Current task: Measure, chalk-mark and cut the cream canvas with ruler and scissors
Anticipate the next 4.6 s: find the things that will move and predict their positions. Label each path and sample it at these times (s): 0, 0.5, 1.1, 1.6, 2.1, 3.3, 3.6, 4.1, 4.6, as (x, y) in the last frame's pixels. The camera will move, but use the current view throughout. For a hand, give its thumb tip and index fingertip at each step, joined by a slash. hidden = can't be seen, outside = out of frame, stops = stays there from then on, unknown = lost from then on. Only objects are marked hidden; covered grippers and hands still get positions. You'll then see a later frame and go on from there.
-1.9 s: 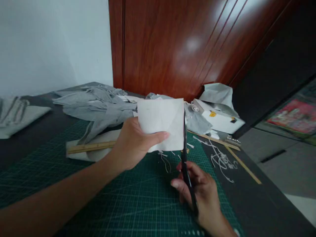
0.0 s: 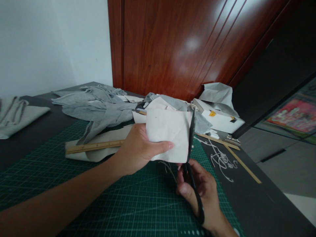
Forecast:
right hand: (176, 185)/(177, 173) (178, 184)/(178, 172) (178, 183)/(179, 173) (177, 180)/(179, 171) stops

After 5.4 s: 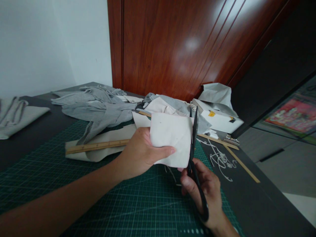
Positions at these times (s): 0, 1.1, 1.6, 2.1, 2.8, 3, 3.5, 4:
small cream canvas square: (171, 138) (170, 137) (169, 136) (166, 133) (165, 134) (165, 136) (162, 139) (138, 143)
black tailor's scissors: (191, 165) (191, 162) (193, 158) (195, 154) (193, 155) (193, 155) (185, 167) (190, 173)
left hand: (177, 151)/(178, 140) (177, 149)/(177, 138) (176, 148)/(178, 134) (174, 146)/(173, 130) (170, 145)/(170, 129) (169, 147)/(170, 130) (165, 147)/(167, 132) (144, 131)/(145, 130)
right hand: (178, 176)/(180, 171) (176, 173)/(180, 170) (177, 169)/(181, 165) (183, 171)/(185, 160) (183, 169)/(183, 159) (181, 169)/(182, 160) (175, 183)/(177, 170) (192, 188)/(194, 173)

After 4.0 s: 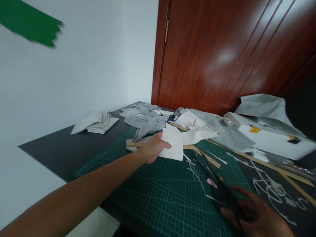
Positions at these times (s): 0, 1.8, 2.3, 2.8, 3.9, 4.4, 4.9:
small cream canvas square: (172, 142) (178, 130) stops
black tailor's scissors: (222, 186) hidden (225, 183) (228, 179) (227, 177) (222, 168) (225, 172)
crumpled grey fabric: (146, 119) (147, 116) (152, 103) (147, 111) stops
wooden ruler: (137, 145) (137, 145) (137, 145) (137, 145) (161, 135) (154, 130) (153, 130)
long cream canvas strip: (144, 140) (144, 140) (144, 140) (144, 140) (164, 129) (160, 126) (157, 126)
left hand: (176, 135)/(177, 135) (157, 123)/(155, 119) (153, 85)/(150, 84) (155, 93)/(153, 90) (163, 140)/(163, 135) (168, 141)/(169, 134) (166, 142)/(172, 138)

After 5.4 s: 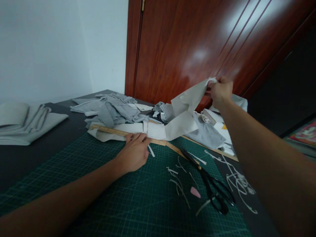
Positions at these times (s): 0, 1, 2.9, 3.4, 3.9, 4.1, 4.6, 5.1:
black tailor's scissors: (206, 177) (206, 177) (206, 177) (206, 177) (206, 177) (206, 177) (223, 183) (232, 185)
large cream canvas sheet: (177, 125) (180, 148) (152, 195) (154, 214) (164, 225) (151, 203) stops
left hand: (145, 150)/(153, 145) (203, 111)/(195, 109) (128, 120)/(124, 115) (133, 233)/(150, 192) outside/(170, 206) outside outside (186, 219)/(196, 202)

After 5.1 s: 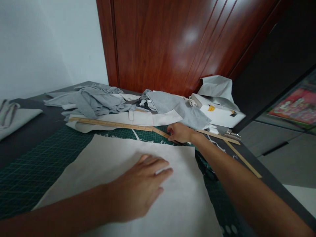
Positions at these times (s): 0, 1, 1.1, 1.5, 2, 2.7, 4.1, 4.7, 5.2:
large cream canvas sheet: (136, 183) (125, 189) (124, 189) (141, 201) (144, 195) (127, 194) (122, 191) (120, 182) (120, 182)
pink tailor's chalk: hidden (183, 169) (182, 170) (186, 164) (191, 157) hidden (193, 148) hidden hidden
right hand: (166, 138)/(168, 135) (198, 162)/(195, 161) (187, 170)/(183, 169) (184, 171)/(182, 171) (190, 159)/(186, 160) (197, 167)/(191, 158) (184, 149)/(188, 152) (166, 135)/(171, 134) (164, 136)/(167, 136)

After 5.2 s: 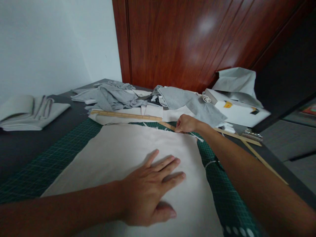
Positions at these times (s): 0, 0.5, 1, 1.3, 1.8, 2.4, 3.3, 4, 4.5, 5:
large cream canvas sheet: (136, 166) (136, 166) (136, 166) (136, 166) (124, 202) (129, 201) (128, 200) (138, 190) (146, 188) (140, 165)
thin wooden ruler: (170, 127) (177, 129) (179, 129) (181, 130) (186, 130) (186, 130) (186, 130) (186, 130) (182, 124) (177, 122)
bunch of canvas trimmings: hidden hidden hidden hidden (180, 156) (178, 152) (192, 135) (196, 133) hidden hidden
left hand: (173, 223)/(186, 178) (172, 210)/(180, 170) (174, 212)/(183, 176) (172, 209)/(180, 176) (157, 173)/(162, 156) (143, 175)/(135, 173) (149, 184)/(140, 175) (155, 169)/(150, 166) (180, 166)/(181, 132) (189, 186)/(193, 163)
right hand: (174, 131)/(177, 131) (176, 131)/(180, 131) (179, 132)/(181, 131) (184, 135)/(192, 136) (144, 229)/(142, 195) (206, 190)/(176, 174) (170, 137)/(153, 123) (194, 152)/(178, 141) (186, 127)/(186, 125) (184, 128)/(184, 125)

